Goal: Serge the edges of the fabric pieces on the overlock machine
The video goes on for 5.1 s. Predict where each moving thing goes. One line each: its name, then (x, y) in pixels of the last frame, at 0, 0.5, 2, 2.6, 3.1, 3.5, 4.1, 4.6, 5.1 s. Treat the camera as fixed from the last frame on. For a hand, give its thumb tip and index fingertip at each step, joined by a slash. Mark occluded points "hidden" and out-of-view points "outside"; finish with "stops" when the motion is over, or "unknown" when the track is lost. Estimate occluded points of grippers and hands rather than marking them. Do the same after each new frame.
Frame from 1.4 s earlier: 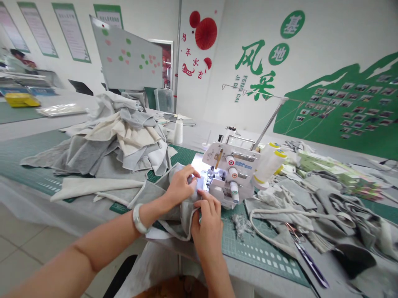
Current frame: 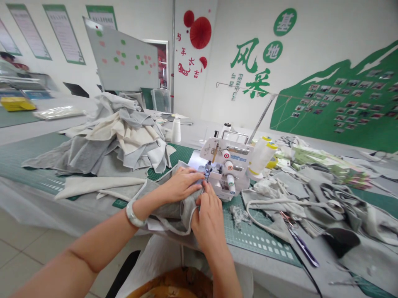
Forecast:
grey fabric piece: (171, 207) (170, 206) (178, 198) (175, 199) (171, 209) (171, 209) (171, 207) (168, 199) (166, 185)
right hand: (201, 208)/(194, 202) (200, 210)/(194, 204) (205, 210)/(197, 209) (204, 210)/(197, 209) (203, 212)/(196, 210) (203, 215)/(195, 214) (201, 212)/(192, 212) (198, 218)/(189, 220) (198, 221)/(188, 218)

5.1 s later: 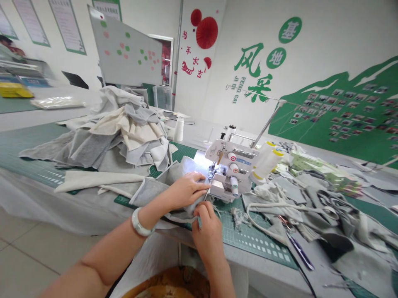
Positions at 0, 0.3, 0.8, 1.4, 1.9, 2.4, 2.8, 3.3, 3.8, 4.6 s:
grey fabric piece: (171, 184) (172, 182) (171, 182) (171, 183) (171, 183) (171, 183) (173, 183) (177, 185) (179, 186) (180, 187)
left hand: (206, 191)/(212, 188) (203, 190)/(210, 190) (200, 192)/(210, 191) (196, 192)/(209, 191) (194, 194)/(207, 189) (198, 197)/(208, 192) (195, 196)/(208, 193) (187, 214)/(193, 207) (184, 225)/(192, 227) (190, 234)/(194, 237)
right hand: (202, 221)/(193, 218) (198, 217)/(190, 216) (197, 215)/(190, 217) (199, 201)/(204, 207) (183, 208)/(181, 208) (180, 205)/(187, 199) (195, 200)/(191, 207) (191, 204)/(191, 205) (201, 193)/(203, 202) (206, 192)/(203, 208)

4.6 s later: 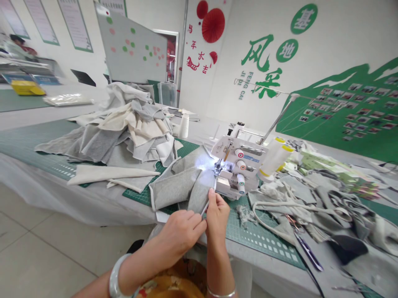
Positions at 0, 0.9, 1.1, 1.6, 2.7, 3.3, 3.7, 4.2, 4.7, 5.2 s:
grey fabric piece: (186, 182) (186, 179) (185, 178) (184, 178) (185, 175) (185, 175) (185, 173) (185, 171) (185, 169) (186, 167)
left hand: (196, 229)/(200, 232) (193, 219)/(202, 218) (190, 214)/(200, 214) (196, 210)/(199, 213) (192, 200)/(202, 200) (199, 198)/(204, 199) (201, 194)/(206, 197) (205, 192)/(208, 191) (204, 187)/(212, 183) (206, 184)/(212, 180)
right hand: (212, 188)/(208, 204) (204, 198)/(205, 204) (201, 197)/(202, 202) (203, 190)/(204, 204) (207, 192)/(203, 198) (205, 191)/(202, 198) (209, 188)/(203, 195) (207, 190)/(202, 197) (204, 197)/(200, 204) (200, 203)/(196, 211)

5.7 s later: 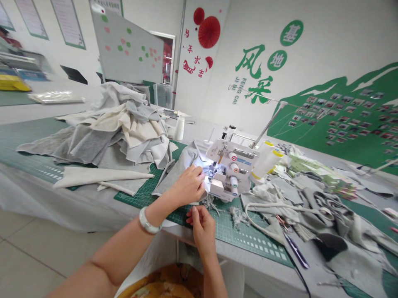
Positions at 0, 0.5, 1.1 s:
grey fabric piece: (182, 171) (183, 174) (187, 185)
left hand: (203, 182)/(204, 182) (207, 182)/(205, 185) (203, 171)/(201, 169)
right hand: (194, 207)/(189, 214) (195, 208)/(190, 214) (202, 210)/(208, 200)

